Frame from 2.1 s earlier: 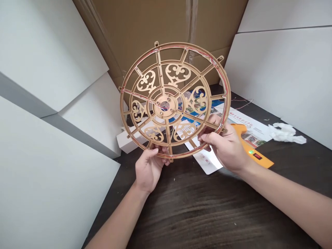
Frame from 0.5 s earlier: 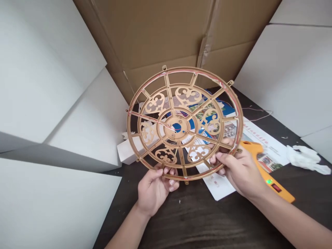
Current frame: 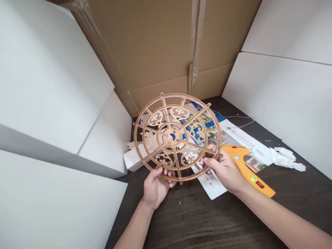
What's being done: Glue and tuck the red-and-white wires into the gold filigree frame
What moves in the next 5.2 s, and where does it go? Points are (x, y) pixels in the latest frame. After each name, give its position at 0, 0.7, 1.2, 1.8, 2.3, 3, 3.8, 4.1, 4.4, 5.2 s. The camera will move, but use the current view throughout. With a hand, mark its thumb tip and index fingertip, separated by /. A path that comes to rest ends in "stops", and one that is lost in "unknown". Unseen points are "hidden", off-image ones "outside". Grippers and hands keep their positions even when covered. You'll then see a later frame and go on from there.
round gold filigree frame with wires: (173, 137) (168, 134) (173, 130) (175, 132) (179, 133) (181, 134) stops
left hand: (164, 167)/(165, 172) (166, 162)/(164, 152) (174, 155)/(172, 146) (173, 157)/(173, 148) (176, 158)/(179, 153) (177, 159)/(178, 151) stops
right hand: (202, 158)/(204, 159) (215, 147)/(214, 175) (220, 141)/(216, 167) (206, 161)/(208, 172) (204, 179)/(204, 180) (204, 179)/(202, 183) (205, 185)/(205, 186) (202, 186)/(203, 187) (204, 187)/(204, 188) (205, 191)/(208, 186)

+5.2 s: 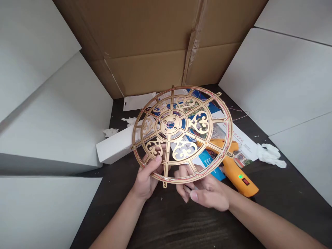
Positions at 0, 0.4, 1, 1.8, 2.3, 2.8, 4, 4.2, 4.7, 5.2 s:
round gold filigree frame with wires: (172, 127) (172, 126) (172, 127) (171, 127) (166, 126) (166, 125) (166, 120) (167, 118) (163, 121) (171, 111)
left hand: (161, 155)/(164, 142) (160, 155)/(164, 142) (161, 155)/(164, 142) (161, 155)/(165, 144) (157, 152)/(163, 143) (158, 153)/(162, 143) (163, 169)/(167, 157) (151, 168)/(164, 155) (165, 165)/(165, 168) (110, 141)/(109, 143)
right hand: (192, 199)/(195, 190) (191, 190)/(194, 189) (191, 194)/(191, 190) (183, 188)/(191, 191) (185, 164)/(186, 166) (194, 156)/(195, 161) (187, 166)/(177, 167) (192, 156)/(182, 163) (193, 163)/(183, 168) (196, 165)/(185, 167)

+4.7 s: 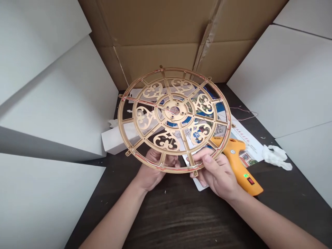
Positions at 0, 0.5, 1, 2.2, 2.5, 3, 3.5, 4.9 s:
round gold filigree frame with wires: (175, 112) (184, 102) (197, 96) (182, 104) (200, 97) (197, 99) (187, 102) (177, 105)
left hand: (175, 157)/(173, 161) (119, 129)/(117, 131) (114, 134)/(119, 139) (121, 138)/(121, 148) (150, 147)/(151, 141) (176, 162)/(179, 153) (174, 160)/(178, 156) (175, 165)/(177, 165)
right hand: (203, 157)/(193, 161) (207, 159)/(195, 160) (210, 154)/(199, 153) (200, 157)/(189, 157) (196, 152)/(189, 147) (187, 158)/(181, 148) (184, 162)/(180, 151) (185, 162)/(178, 157)

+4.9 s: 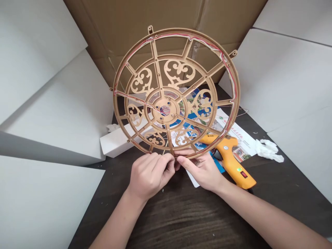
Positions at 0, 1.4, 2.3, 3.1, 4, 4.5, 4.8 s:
round gold filigree frame with wires: (167, 107) (185, 95) (168, 116) (171, 115) (169, 112) (167, 114) (164, 116)
left hand: (170, 163)/(171, 163) (157, 151)/(154, 151) (162, 157)/(167, 163) (166, 160)/(159, 172) (169, 163)/(164, 173) (173, 165)/(183, 156) (175, 165)/(187, 161)
right hand: (177, 160)/(170, 155) (184, 150)/(179, 153) (194, 150)/(189, 154) (177, 175)/(179, 171) (175, 168)/(178, 167) (176, 166)/(183, 168) (179, 166)/(185, 168)

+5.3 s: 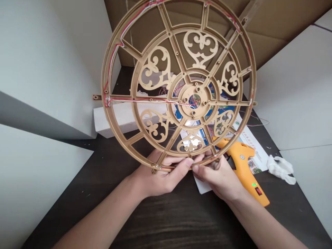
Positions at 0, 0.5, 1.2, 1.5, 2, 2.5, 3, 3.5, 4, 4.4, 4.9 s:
round gold filigree frame with wires: (192, 98) (189, 101) (187, 94) (186, 94) (188, 94) (186, 95) (186, 95) (208, 88) (205, 88) (213, 86) (211, 86)
left hand: (190, 165)/(206, 157) (194, 164)/(202, 170) (194, 163)/(190, 180) (196, 165)/(194, 181) (196, 167)/(194, 181) (197, 170)/(195, 183) (189, 176)/(186, 180) (183, 163)/(187, 174) (188, 164)/(188, 172) (186, 163)/(196, 173) (186, 163)/(189, 172)
right hand: (191, 165)/(198, 168) (195, 169)/(198, 167) (193, 169)/(193, 170) (195, 164)/(196, 171) (196, 164)/(199, 171) (198, 166)/(195, 169) (201, 166)/(199, 162) (190, 161)/(192, 171) (191, 163)/(188, 161) (188, 161)/(188, 168) (189, 163)/(184, 161)

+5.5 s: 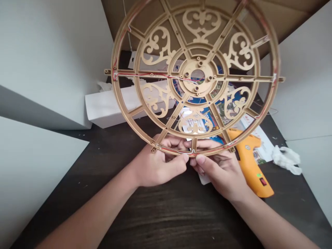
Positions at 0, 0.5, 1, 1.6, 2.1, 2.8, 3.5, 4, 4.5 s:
round gold filigree frame with wires: (197, 76) (207, 69) (210, 69) (207, 72) (207, 72) (211, 69) (215, 66) (225, 66) (234, 71)
left hand: (193, 165)/(191, 165) (188, 156)/(184, 158) (184, 152)/(180, 158) (190, 152)/(177, 159) (185, 154)/(178, 160) (184, 152)/(177, 156) (184, 150)/(185, 154) (183, 150)/(190, 153) (184, 144)/(184, 150)
right hand: (194, 156)/(188, 146) (188, 155)/(182, 147) (186, 154)/(177, 149) (186, 157)/(179, 143) (185, 158)/(179, 144) (186, 156)/(179, 140) (184, 153)/(180, 144) (185, 147)/(182, 142) (184, 141)/(184, 142)

